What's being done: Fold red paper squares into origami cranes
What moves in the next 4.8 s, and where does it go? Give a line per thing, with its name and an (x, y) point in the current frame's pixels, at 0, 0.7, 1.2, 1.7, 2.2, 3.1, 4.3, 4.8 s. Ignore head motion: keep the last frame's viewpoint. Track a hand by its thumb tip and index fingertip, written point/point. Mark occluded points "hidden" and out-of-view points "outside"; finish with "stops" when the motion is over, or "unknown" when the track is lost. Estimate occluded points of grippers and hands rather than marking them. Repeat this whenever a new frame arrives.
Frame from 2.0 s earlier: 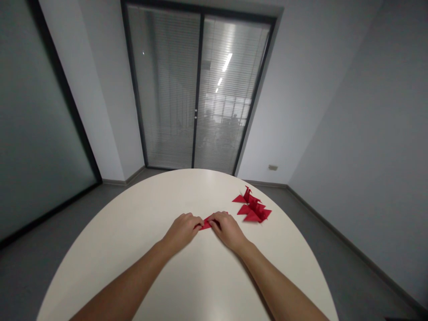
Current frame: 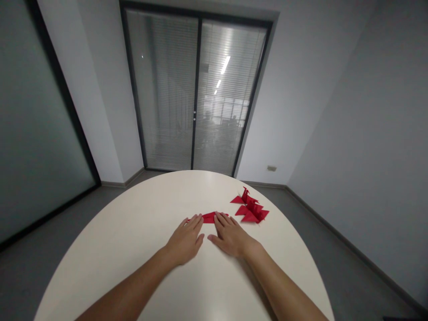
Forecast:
left hand: (203, 235)/(205, 220) (199, 228)/(202, 229) (198, 226)/(201, 227) (197, 226)/(201, 228) (196, 225)/(201, 226) (198, 224)/(201, 225) (209, 221)/(207, 219) (207, 218)/(205, 221)
right hand: (208, 236)/(211, 218) (212, 224)/(209, 227) (212, 223)/(208, 226) (212, 223)/(206, 224) (215, 223)/(209, 222) (210, 223)/(207, 214) (207, 216)/(209, 215) (207, 216)/(209, 216)

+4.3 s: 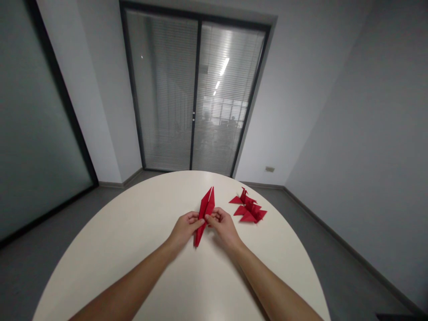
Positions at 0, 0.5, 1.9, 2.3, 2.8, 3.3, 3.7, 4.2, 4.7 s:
partly folded red origami paper: (204, 216) (202, 219) (204, 232) (203, 231) (203, 232) (202, 232) stops
left hand: (207, 219)/(205, 218) (206, 217)/(204, 220) (197, 231)/(206, 229) (198, 235)/(208, 231) (198, 236)/(206, 230) (198, 236)/(207, 231) (196, 236)/(204, 235) (196, 234)/(201, 234) (196, 226)/(199, 226)
right hand: (205, 215)/(208, 214) (205, 215)/(207, 215) (209, 228)/(202, 224) (207, 237)/(202, 221) (202, 248)/(202, 222) (203, 244)/(203, 225) (208, 239)/(202, 232) (207, 230)/(202, 231) (209, 229)/(205, 229)

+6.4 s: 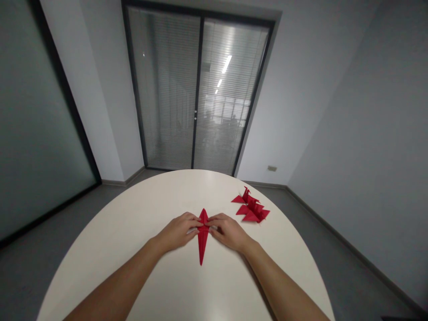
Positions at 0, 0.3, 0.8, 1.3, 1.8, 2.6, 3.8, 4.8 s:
partly folded red origami paper: (203, 234) (203, 232) (203, 221) (207, 220) (204, 236) (207, 242) (207, 236) (204, 234)
left hand: (198, 231)/(206, 227) (196, 231)/(206, 225) (198, 222)/(204, 222) (204, 214)/(205, 214) (201, 227)/(204, 227) (199, 234)/(208, 237) (199, 235)/(207, 232) (200, 235)/(209, 228)
right hand: (211, 229)/(203, 225) (211, 225)/(205, 226) (210, 229)/(204, 221) (209, 215)/(207, 217) (209, 227)/(206, 227) (215, 233)/(206, 232) (217, 239)/(203, 228) (211, 231)/(203, 226)

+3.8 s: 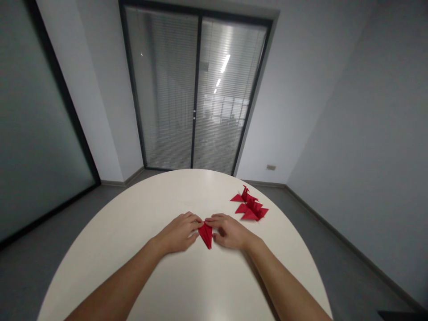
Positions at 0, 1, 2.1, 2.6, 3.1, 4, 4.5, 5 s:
partly folded red origami paper: (206, 234) (203, 232) (202, 219) (206, 213) (207, 212) (205, 215) (205, 218) (204, 220)
left hand: (198, 233)/(206, 230) (199, 233)/(207, 226) (195, 217)/(199, 218) (204, 220)/(207, 220) (205, 222)/(209, 217) (202, 220)/(204, 217) (201, 221)/(203, 221) (199, 222)/(202, 220)
right hand: (216, 237)/(202, 226) (209, 229)/(202, 224) (206, 228)/(207, 210) (208, 217)/(211, 213) (205, 220)/(205, 215) (208, 219)/(205, 216) (207, 222)/(208, 223) (208, 224)/(206, 219)

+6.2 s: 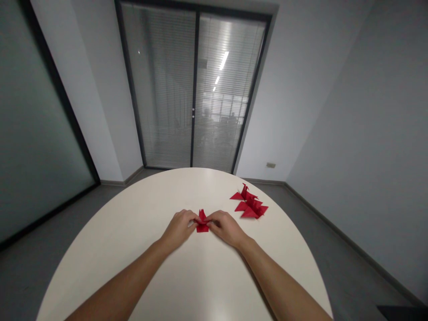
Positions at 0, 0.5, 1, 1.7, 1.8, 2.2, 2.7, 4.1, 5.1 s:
partly folded red origami paper: (202, 222) (202, 222) (202, 223) (202, 224) (202, 224) (203, 223) (202, 223) (204, 231) (203, 228)
left hand: (197, 224)/(203, 223) (196, 224)/(202, 223) (196, 225)/(203, 226) (202, 230)/(201, 229) (203, 231)/(201, 228) (199, 229)/(196, 224) (198, 229)/(198, 217) (200, 233)/(204, 235) (200, 226)/(204, 215)
right hand: (209, 224)/(202, 222) (212, 225)/(203, 222) (211, 225)/(201, 224) (206, 227)/(204, 226) (206, 229)/(204, 225) (205, 231)/(204, 216) (206, 231)/(205, 218) (213, 233)/(204, 229) (210, 227)/(202, 218)

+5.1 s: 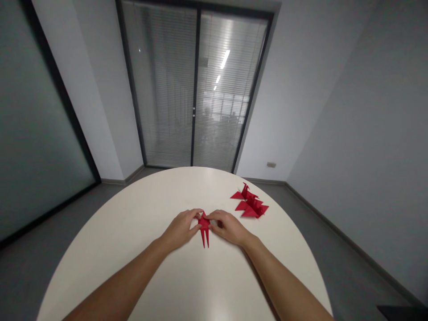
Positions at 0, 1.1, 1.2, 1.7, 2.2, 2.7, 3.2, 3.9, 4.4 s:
partly folded red origami paper: (204, 226) (205, 228) (204, 228) (203, 228) (204, 229) (204, 220) stops
left hand: (201, 225)/(204, 214) (201, 229)/(208, 228) (201, 229)/(208, 229) (196, 231)/(208, 234) (201, 229)/(208, 226) (198, 219)/(204, 219) (199, 216)/(205, 209) (199, 221)/(199, 211) (199, 218)/(199, 216)
right hand: (211, 226)/(203, 217) (213, 231)/(203, 232) (214, 233)/(203, 233) (215, 233)/(209, 237) (208, 230)/(202, 224) (210, 221)/(205, 212) (210, 214)/(207, 212) (210, 223)/(207, 217) (211, 222)/(209, 214)

